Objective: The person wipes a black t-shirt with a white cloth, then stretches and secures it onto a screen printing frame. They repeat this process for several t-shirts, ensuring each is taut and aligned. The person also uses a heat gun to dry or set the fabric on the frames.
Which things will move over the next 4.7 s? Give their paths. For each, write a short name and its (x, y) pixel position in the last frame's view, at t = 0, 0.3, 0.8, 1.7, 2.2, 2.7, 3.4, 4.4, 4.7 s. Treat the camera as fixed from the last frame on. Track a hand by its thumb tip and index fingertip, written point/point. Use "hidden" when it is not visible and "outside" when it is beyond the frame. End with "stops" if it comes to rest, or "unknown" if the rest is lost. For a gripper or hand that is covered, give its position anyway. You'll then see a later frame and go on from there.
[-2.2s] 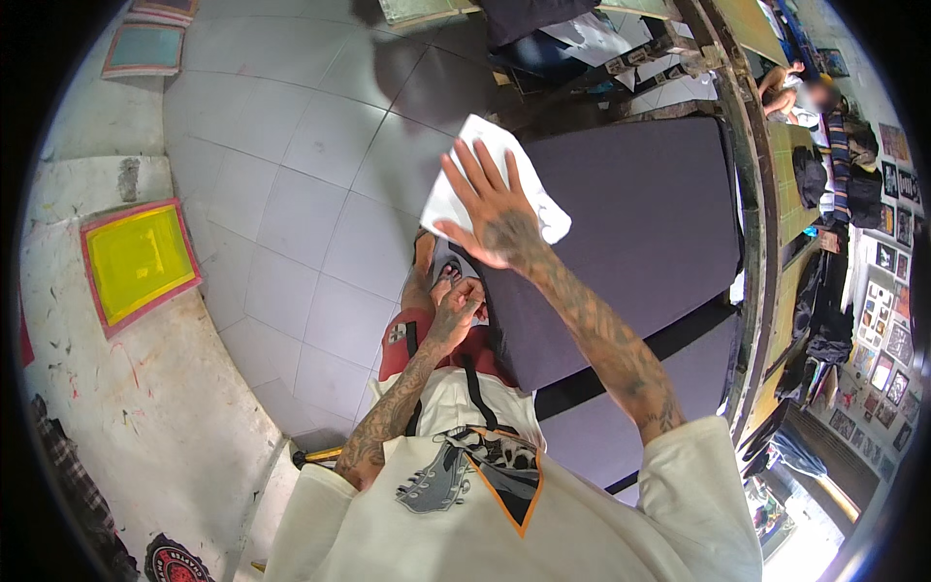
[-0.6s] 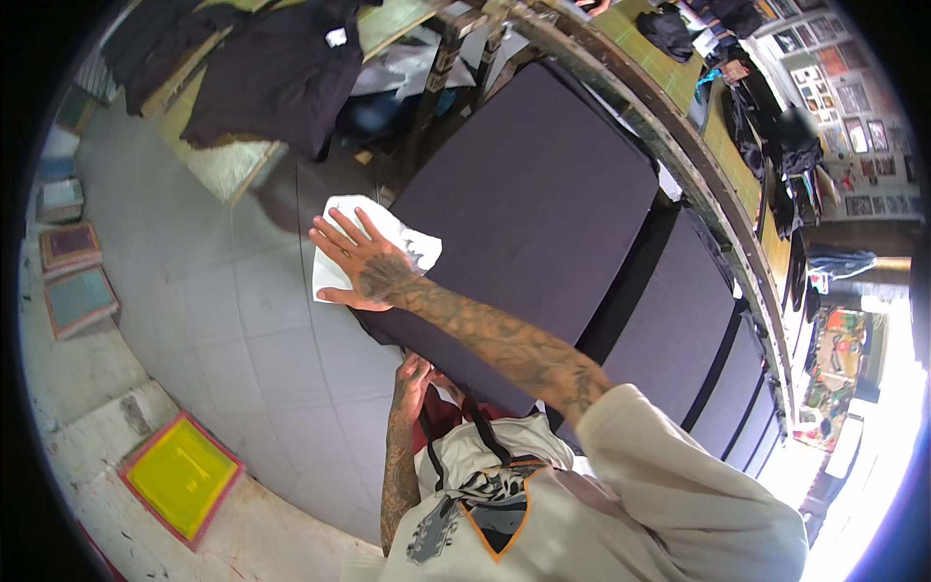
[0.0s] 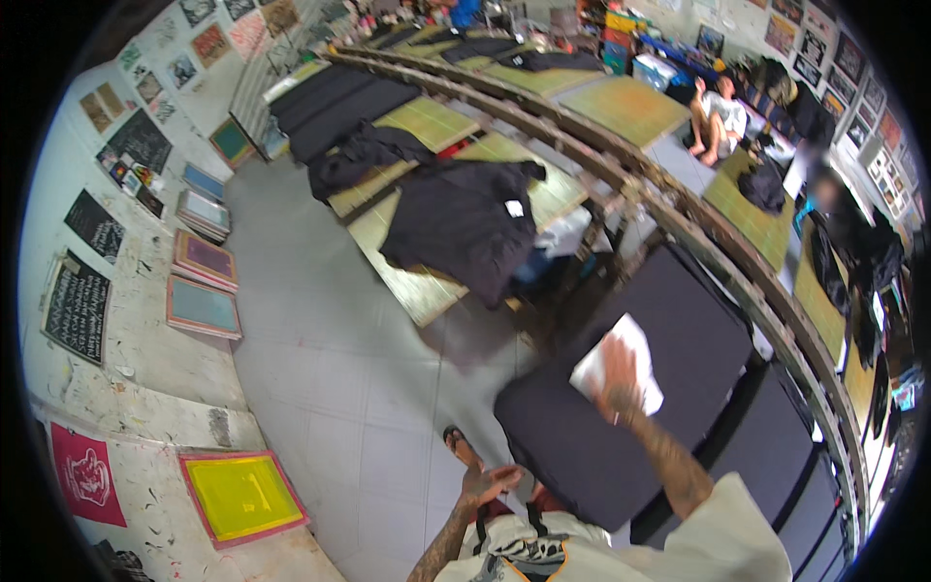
white cloth: (618, 368) (591, 407) (579, 399) stops
black t-shirt: (463, 226) (463, 226) (463, 226) (439, 191) (296, 145) (338, 121) (429, 4) (465, 255) (470, 271)
left hand: (519, 473)/(520, 469) (405, 436)/(410, 432) (376, 312)/(385, 305) (380, 186)/(399, 151) (309, 143)/(312, 127) (341, 116)/(355, 97) outside (455, 166)/(463, 166) (494, 176)/(503, 170)
right hand: (591, 389)/(607, 354) (576, 434)/(586, 393) (585, 378)/(596, 351) (453, 197)/(479, 195) (258, 188)/(265, 163) (387, 87)/(409, 62) outside (561, 256)/(564, 253) (588, 252)/(598, 245)

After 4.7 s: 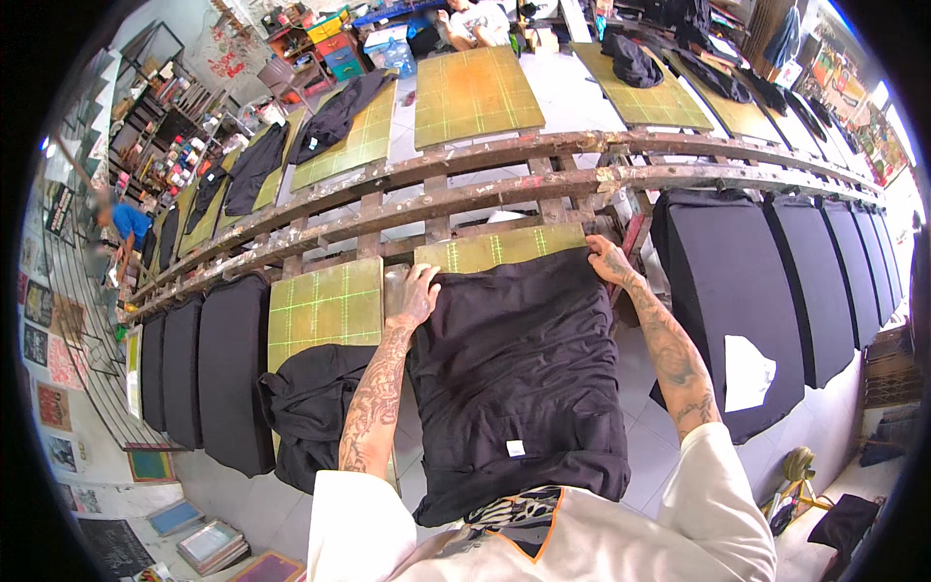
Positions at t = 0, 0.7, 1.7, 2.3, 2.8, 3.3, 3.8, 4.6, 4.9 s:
black t-shirt: (519, 381) (516, 380) (481, 548) hidden outside outside outside outside outside
left hand: (438, 286)/(436, 271) (426, 281)/(419, 273) (117, 429)/(93, 411) unknown

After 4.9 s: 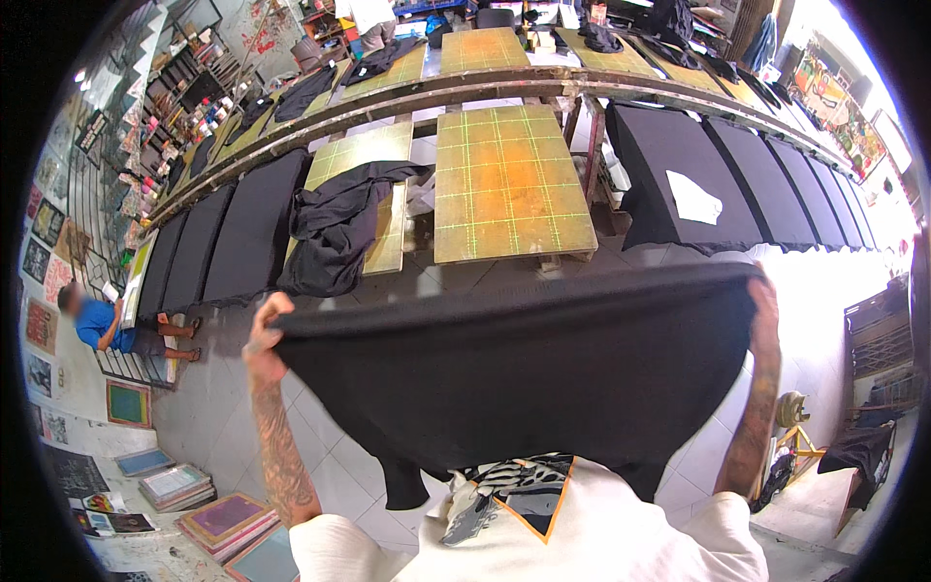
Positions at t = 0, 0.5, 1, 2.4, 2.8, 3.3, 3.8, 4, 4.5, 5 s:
black t-shirt: (524, 381) (522, 334) (515, 275) (521, 331) (522, 305) (517, 270) (505, 256) (513, 241) (514, 251) (515, 234)
left hand: (275, 323)/(289, 310) (401, 259)/(399, 253) (410, 257)/(409, 252) (375, 341)/(386, 340) (387, 296)/(404, 301) (412, 219)/(395, 229) (387, 188)/(392, 202) (409, 153)/(413, 157) (415, 192)/(414, 188) (426, 131)/(422, 124)
right hand: (754, 279)/(749, 262) (647, 246)/(648, 265) (618, 218)/(608, 230) (641, 296)/(643, 311) (646, 262)/(630, 265) (610, 195)/(608, 204) (584, 154)/(587, 172) (606, 137)/(598, 150) (598, 188)/(604, 182) (580, 111)/(589, 109)

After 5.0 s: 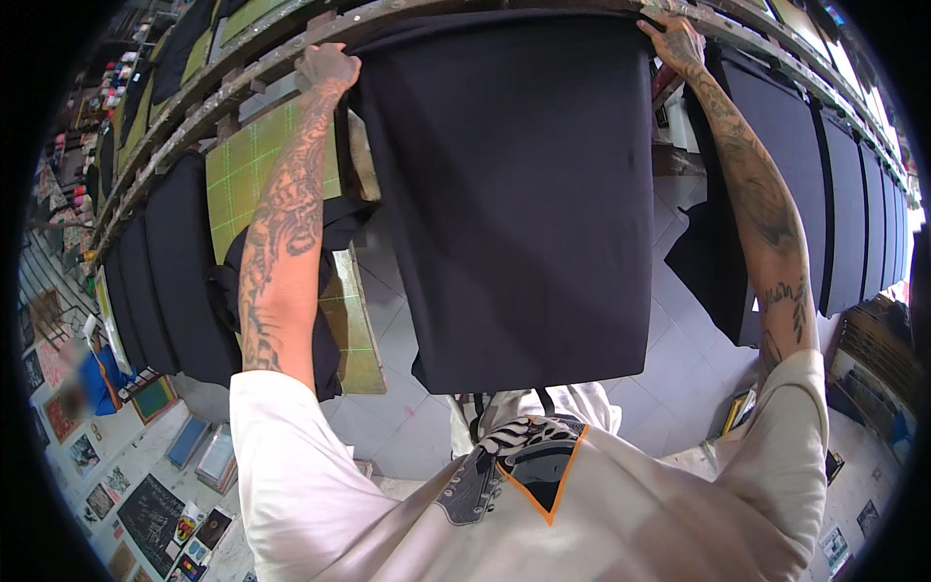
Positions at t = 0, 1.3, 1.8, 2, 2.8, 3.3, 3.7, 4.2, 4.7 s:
black t-shirt: (516, 204) (513, 220) (512, 205) (513, 207) (520, 212) (514, 202) (514, 199) (505, 180) (511, 191)
left hand: (348, 58)/(339, 44) (390, 310)/(382, 299) (384, 349)/(399, 331) (388, 352)/(405, 332) (386, 268)/(380, 262) (385, 66)/(370, 81) (379, 63)/(374, 71) (359, 49)/(352, 58) (368, 34)/(363, 44)
right hand: (638, 20)/(653, 17) (663, 259)/(662, 250) (650, 300)/(632, 296) (657, 304)/(645, 300) (663, 216)/(663, 205) (596, 41)/(604, 51) (600, 31)/(600, 42) (605, 6)/(616, 16) (622, 8)/(634, 14)

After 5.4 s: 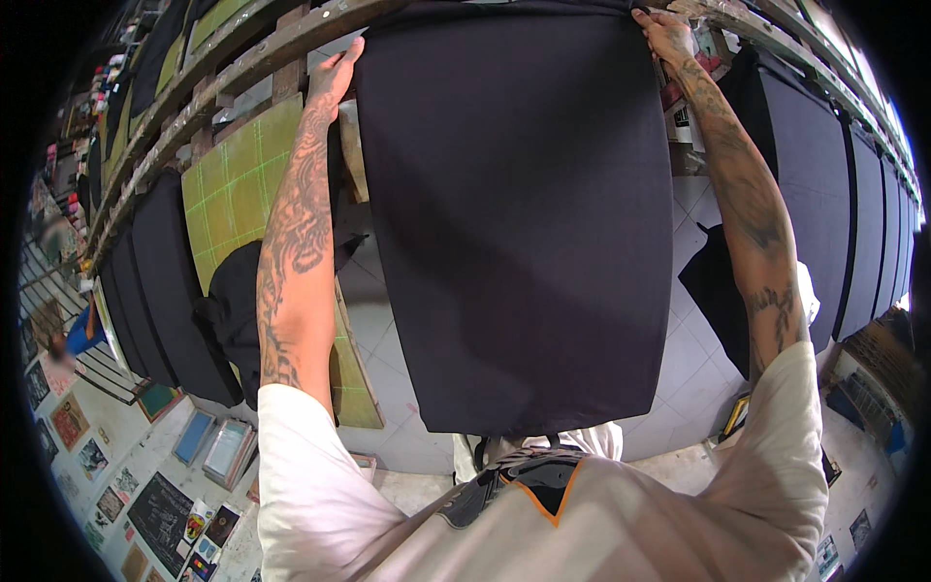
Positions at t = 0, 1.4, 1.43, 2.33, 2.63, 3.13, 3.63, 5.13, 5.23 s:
black t-shirt: (521, 218) (532, 281) (532, 283) (532, 266) (534, 273) (531, 265) (535, 273) (520, 245) (519, 244)
left hand: (361, 41)/(350, 52) (499, 404)/(498, 401) (500, 405)/(499, 402) (524, 389)/(522, 381) (522, 392)/(525, 386) (526, 382)/(525, 381) (497, 391)/(500, 384) (372, 327)/(382, 308) (374, 326)/(384, 306)
right hand: (636, 16)/(641, 22) (570, 393)/(562, 395) (571, 395)/(563, 398) (569, 388)/(564, 393) (573, 400)/(566, 411) (571, 392)/(565, 392) (569, 392)/(567, 388) (698, 317)/(682, 301) (699, 316)/(682, 301)

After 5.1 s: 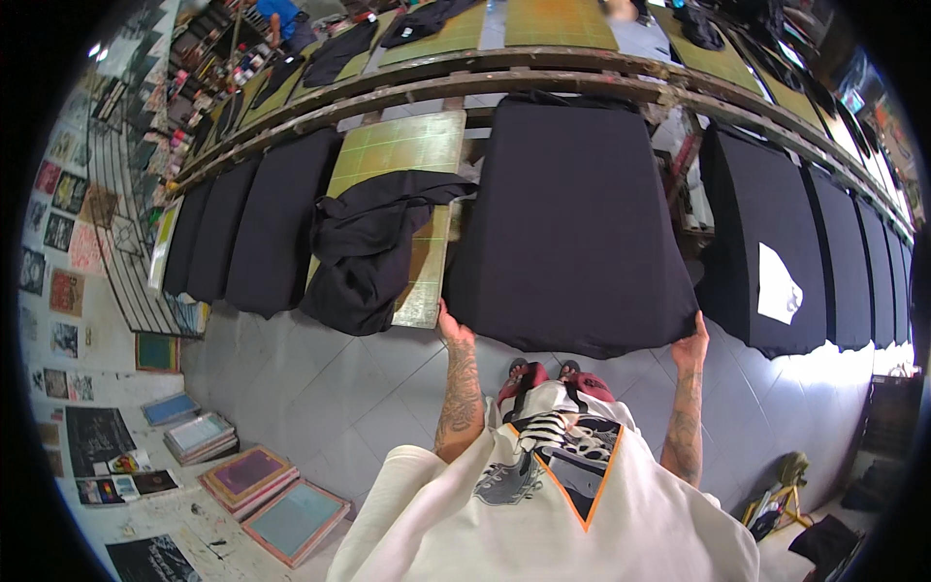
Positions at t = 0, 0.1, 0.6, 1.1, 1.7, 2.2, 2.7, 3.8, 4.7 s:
white cloth: (778, 285) (778, 285) (778, 285) (778, 285) (783, 281) (759, 274) (620, 313) (493, 306) (603, 246)
left hand: (438, 296)/(450, 289) (439, 298)/(450, 290) (461, 311)/(486, 305) (518, 347)/(518, 349) (514, 349)/(525, 340) (533, 351)/(543, 336) (535, 356)/(546, 339) (546, 346)/(555, 333) (554, 335)/(559, 330)
right hand: (701, 311)/(687, 302) (701, 311)/(687, 302) (679, 334)/(658, 324) (606, 353)/(606, 342) (759, 304)/(759, 299) (760, 284)/(764, 268) (629, 340)/(606, 311) (503, 348)/(468, 318) (597, 264)/(589, 224)

